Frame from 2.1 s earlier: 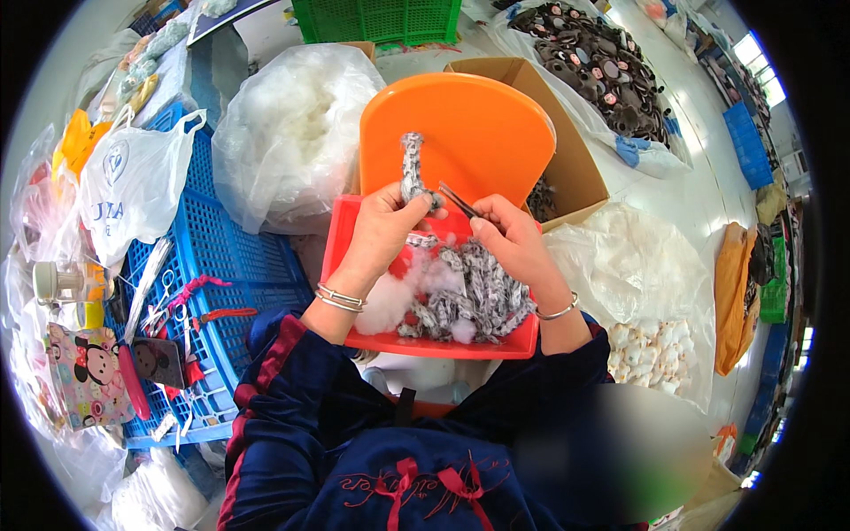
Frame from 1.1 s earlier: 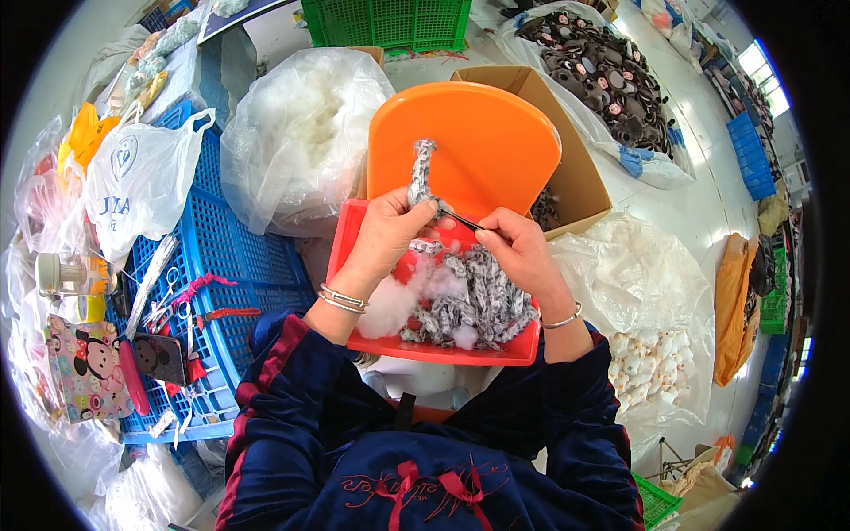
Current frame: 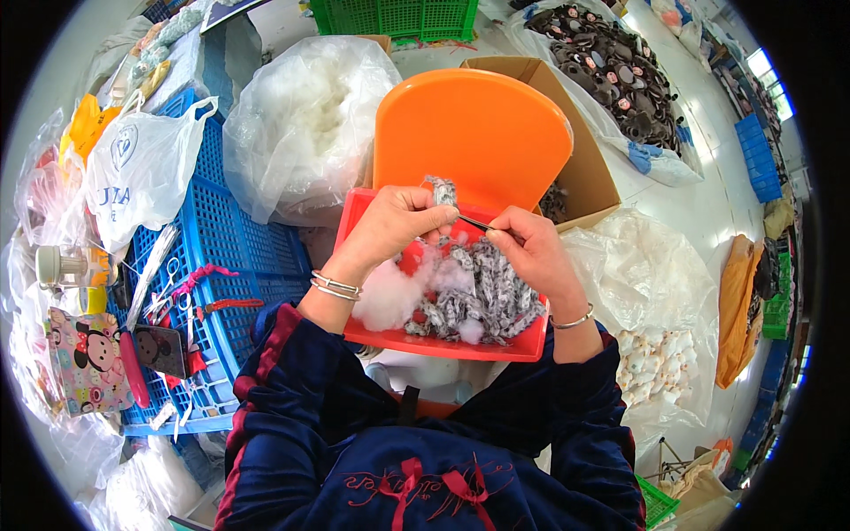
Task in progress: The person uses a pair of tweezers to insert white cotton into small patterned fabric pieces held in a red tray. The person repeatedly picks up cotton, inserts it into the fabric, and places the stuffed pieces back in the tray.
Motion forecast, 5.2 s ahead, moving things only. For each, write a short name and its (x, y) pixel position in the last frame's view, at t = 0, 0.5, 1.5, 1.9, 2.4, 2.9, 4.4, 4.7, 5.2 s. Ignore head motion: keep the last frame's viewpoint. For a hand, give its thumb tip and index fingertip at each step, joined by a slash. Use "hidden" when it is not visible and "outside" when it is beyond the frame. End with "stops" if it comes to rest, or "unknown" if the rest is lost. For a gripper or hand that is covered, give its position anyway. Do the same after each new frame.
grey spotted fabric tube: (444, 198) (436, 188) (431, 176) (430, 171) (430, 177) (404, 187) (414, 179) (421, 181) (459, 198)
left hand: (450, 210)/(446, 224) (437, 193)/(443, 206) (437, 203)/(444, 203) (435, 206)/(439, 201) (433, 206)/(435, 210) (436, 227)/(442, 216) (449, 221)/(433, 236) (459, 229)/(441, 244) (447, 247)/(456, 234)

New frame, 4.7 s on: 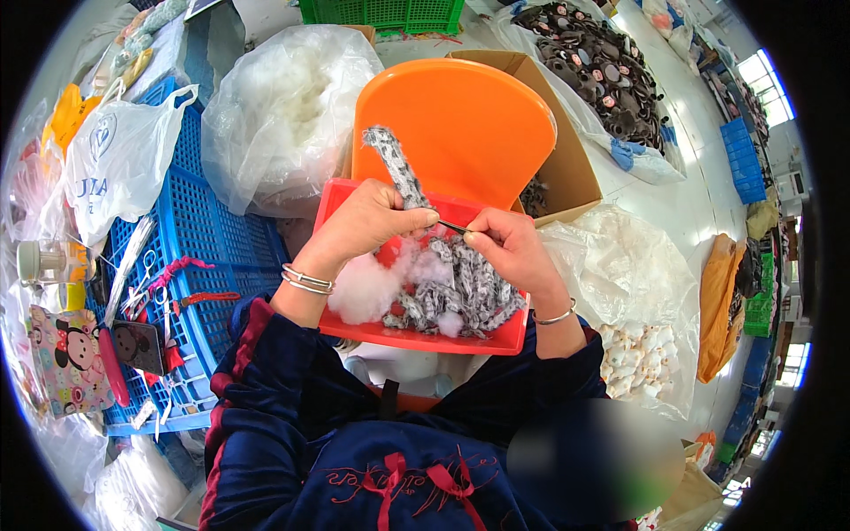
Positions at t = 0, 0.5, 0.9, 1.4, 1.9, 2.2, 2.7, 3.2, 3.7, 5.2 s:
metal tweezers: (460, 230) (462, 208) (463, 217) (466, 220) (465, 221) (464, 225) (458, 214) (455, 217) (453, 211) (465, 209)
grey spotted fabric tube: (400, 171) (438, 188) (421, 163) (411, 161) (414, 173) (417, 176) (409, 157) (421, 164) (412, 148) (349, 142)
small white cotton tuft: (424, 264) (424, 264) (424, 264) (424, 264) (424, 264) (424, 264) (424, 264) (424, 264) (424, 264) (434, 239)
left hand: (437, 220)/(419, 235) (425, 238)/(434, 226) (414, 172)/(437, 189) (425, 204)/(428, 204) (428, 206)/(415, 219) (432, 209)/(417, 224) (427, 198)/(425, 210) (428, 193)/(430, 209) (439, 187)/(444, 200) (365, 147)/(362, 167)
right hand: (469, 239)/(473, 243) (472, 218)/(477, 222) (475, 227)/(479, 230) (478, 231)/(482, 232) (479, 232)/(484, 233) (477, 236)/(483, 236) (467, 225)/(468, 227) (463, 227)/(465, 228) (456, 221)/(454, 225) (458, 238)/(461, 240)

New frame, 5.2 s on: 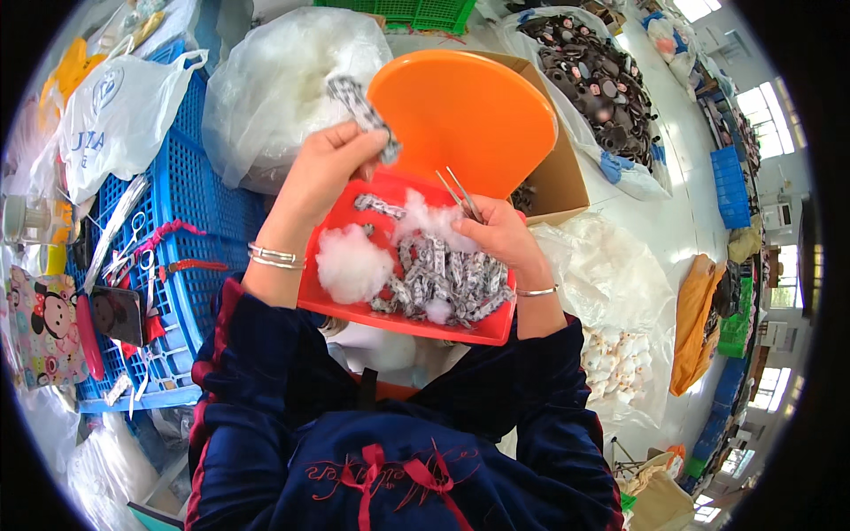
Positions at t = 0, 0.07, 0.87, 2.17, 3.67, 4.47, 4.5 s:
metal tweezers: (464, 196) (468, 193) (480, 191) (461, 211) (453, 211) (457, 203) (457, 203)
grey spotted fabric tube: (364, 115) (374, 122) (405, 164) (416, 171) (401, 164) (386, 149) (390, 151)
small white cotton tuft: (433, 222) (438, 218) (453, 206) (425, 213) (436, 199) (432, 186) (432, 188)
left hand: (380, 122)/(374, 142) (387, 141)/(380, 160) (415, 184)/(426, 188) (415, 206)/(431, 199) (426, 182)/(426, 204) (412, 165)/(414, 188) (415, 169)/(419, 189)
right hand: (454, 225)/(457, 227) (460, 220)/(462, 222) (462, 219)/(456, 204) (472, 229)/(472, 223) (459, 221)/(463, 218) stops

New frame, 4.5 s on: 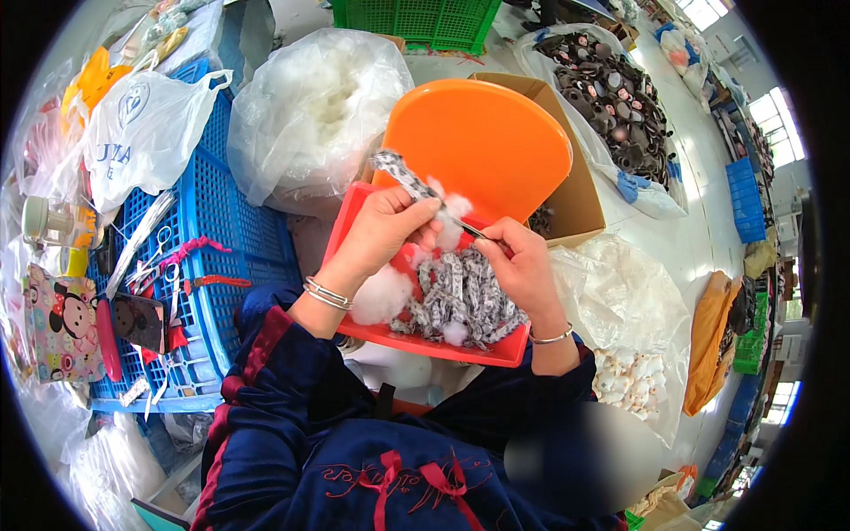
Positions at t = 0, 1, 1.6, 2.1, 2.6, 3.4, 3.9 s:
metal tweezers: (473, 231) (478, 230) (475, 236) (480, 240) (477, 234) (492, 214) (560, 192)
grey spotted fabric tube: (409, 181) (402, 178) (420, 196) (437, 214) (449, 208) (465, 246) (498, 234)
small white cotton tuft: (448, 219) (446, 213) (443, 244) (457, 241) (447, 246) (445, 285) (445, 285)
left hand: (433, 198)/(437, 217) (434, 198)/(435, 214) (441, 205)/(438, 223) (439, 207)/(444, 212) (455, 212)/(460, 221) (473, 253)/(474, 271) (470, 261)/(461, 285)
right hand: (479, 244)/(483, 240) (484, 241)/(489, 238) (477, 245)/(481, 242) (476, 245)/(477, 240) (465, 242)/(465, 235) (472, 239)/(468, 240) (539, 204)/(534, 212)

